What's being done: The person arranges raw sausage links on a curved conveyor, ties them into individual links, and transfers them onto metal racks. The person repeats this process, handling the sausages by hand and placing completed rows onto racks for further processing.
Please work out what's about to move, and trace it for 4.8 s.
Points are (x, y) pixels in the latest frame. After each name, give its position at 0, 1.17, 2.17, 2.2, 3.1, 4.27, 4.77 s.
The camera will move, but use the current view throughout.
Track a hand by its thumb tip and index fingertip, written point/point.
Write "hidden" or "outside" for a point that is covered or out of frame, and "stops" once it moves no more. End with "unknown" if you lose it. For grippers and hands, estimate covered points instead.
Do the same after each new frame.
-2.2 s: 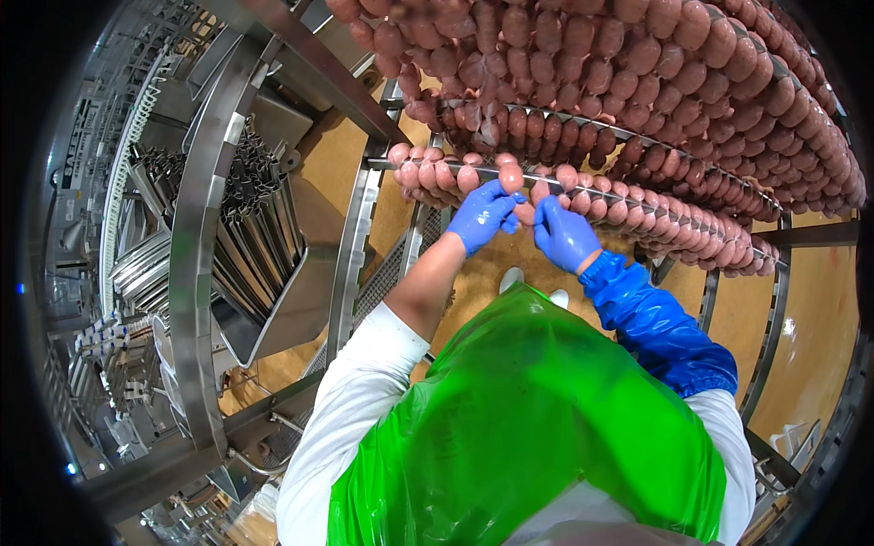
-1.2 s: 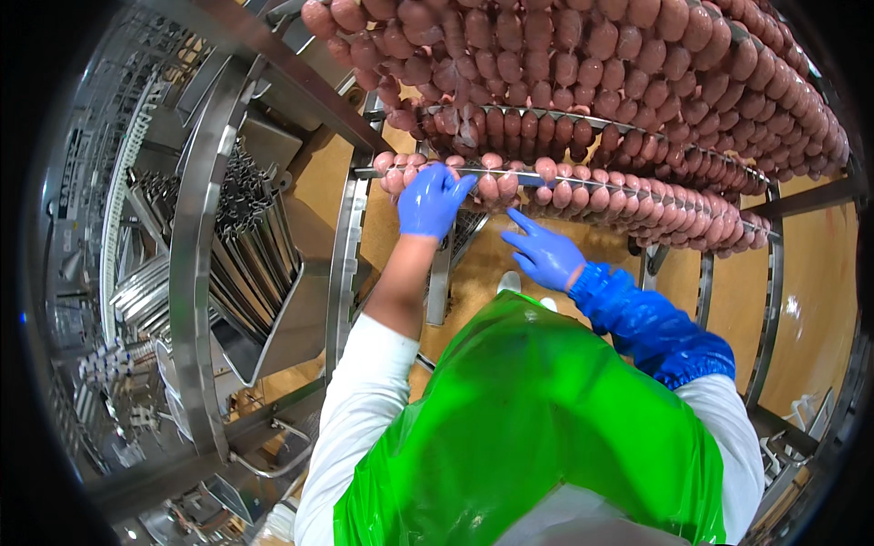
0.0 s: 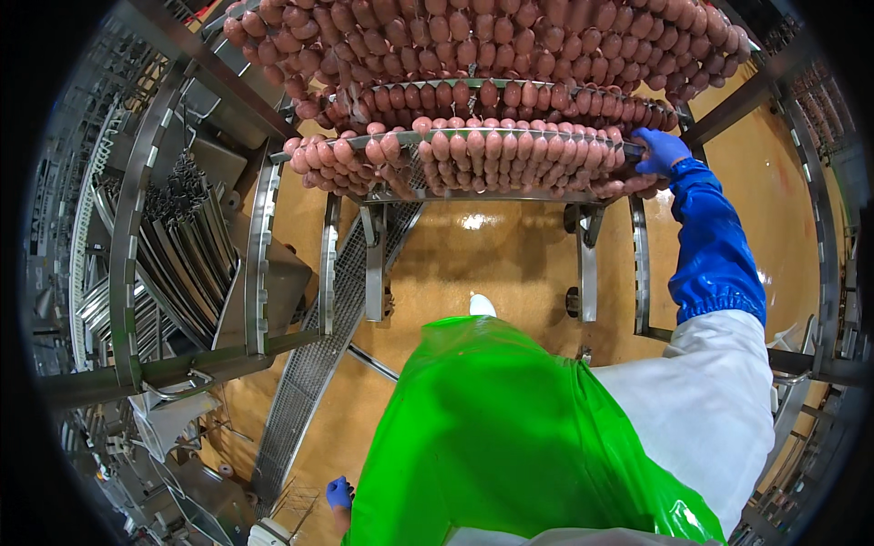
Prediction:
row of linked sausages on a steel rod: (471, 154) (489, 161) stops
left hand: (342, 476)/(343, 479) (385, 475)/(384, 474) (446, 521)/(450, 519) (441, 521)/(446, 520) (363, 518)/(368, 518) (416, 526)/(430, 522) (429, 529)/(437, 526)
right hand: (638, 165)/(635, 131) (442, 272)/(417, 252) (191, 322)/(194, 314) (180, 309)/(184, 300) (117, 127)/(124, 103) unknown

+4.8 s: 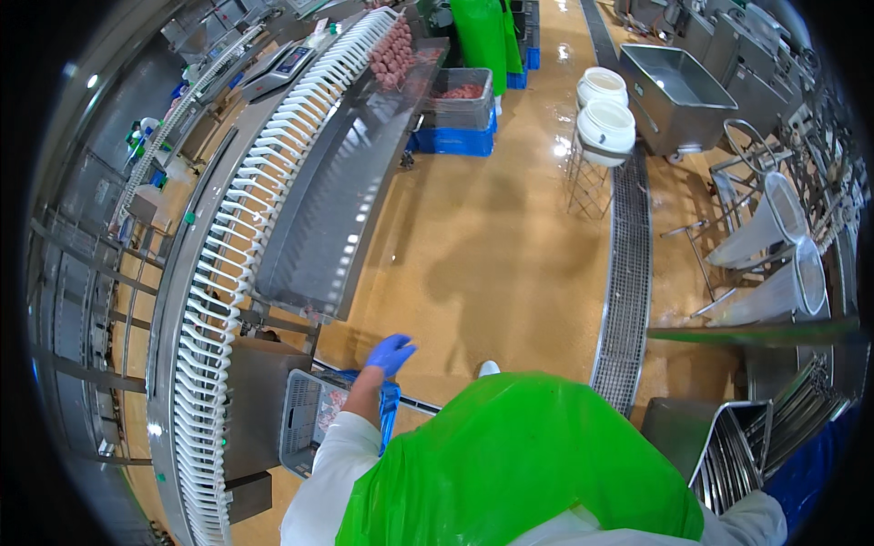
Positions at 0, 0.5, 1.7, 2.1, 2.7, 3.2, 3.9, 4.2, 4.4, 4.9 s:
long steel hanging rod: hidden (583, 175) (370, 185) (369, 175) stops
left hand: (416, 348)/(410, 339) (465, 216)/(460, 189) (347, 269)/(344, 273) (342, 243)/(323, 253) (372, 224)/(368, 238) (358, 189)/(358, 201) (348, 134)/(351, 147) (258, 109)/(254, 114) (228, 126)/(224, 132) (349, 67)/(351, 62)

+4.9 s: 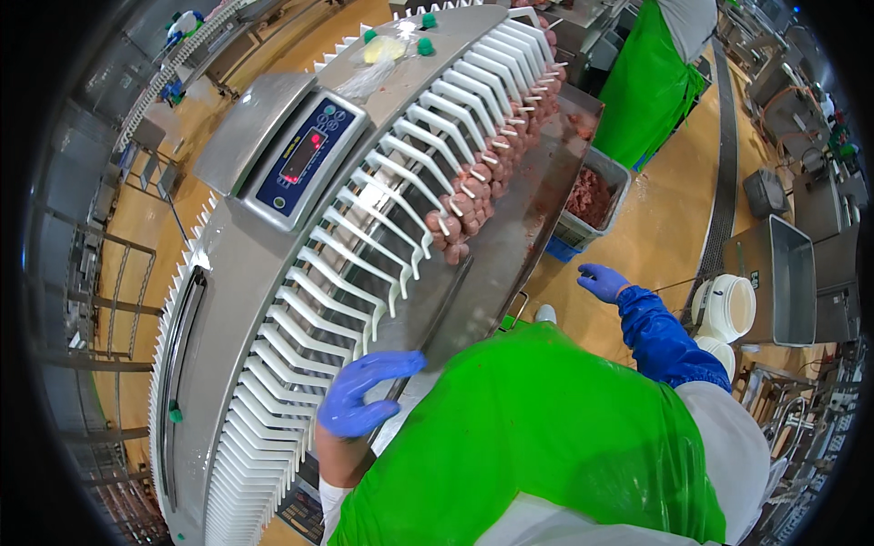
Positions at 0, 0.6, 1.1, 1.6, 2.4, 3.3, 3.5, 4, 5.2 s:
looped chain of raw sausage links: (494, 167) (494, 167) (494, 167) (494, 167) (494, 167) (486, 165) (487, 162) (501, 148) (488, 175)
left hand: (401, 404)/(407, 367) (486, 333)/(478, 320) (556, 230)/(553, 220) (645, 277)/(634, 268) (607, 365)/(592, 361) (427, 269)/(425, 268) (426, 272)/(414, 271) (445, 292)/(415, 298) (430, 347)/(424, 344)
right hand: (581, 280)/(582, 269) (644, 283)/(642, 276) (715, 345)/(713, 344) (694, 365)/(688, 360) (681, 334)/(673, 328) (643, 256)/(639, 251) (630, 237)/(624, 232) (565, 88)/(558, 82) (555, 119)/(554, 115)

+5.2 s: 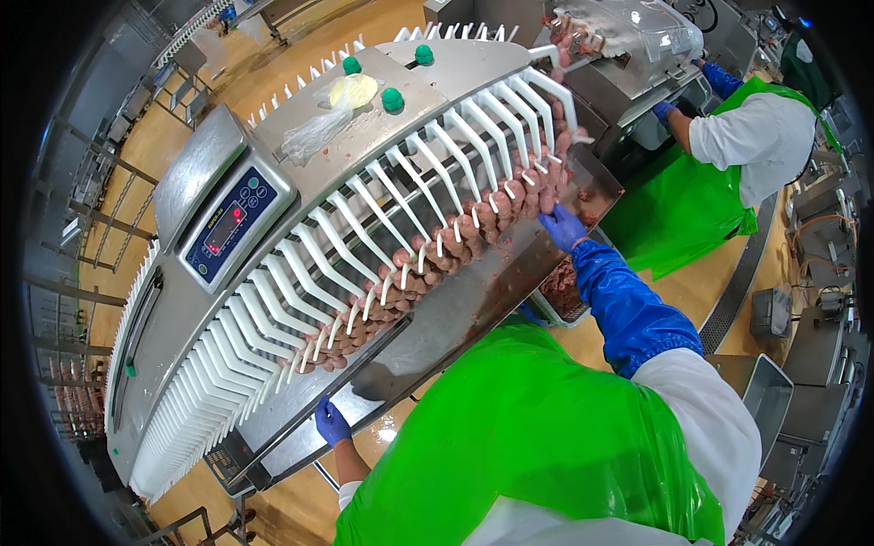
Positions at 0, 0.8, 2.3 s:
looped chain of raw sausage links: (444, 253) (445, 250) (464, 236)
left hand: (327, 405)/(324, 399) (356, 424)/(353, 421) (394, 417)/(389, 417)
right hand: (540, 217)/(544, 209) (556, 184)/(559, 174) (550, 192)/(547, 187)

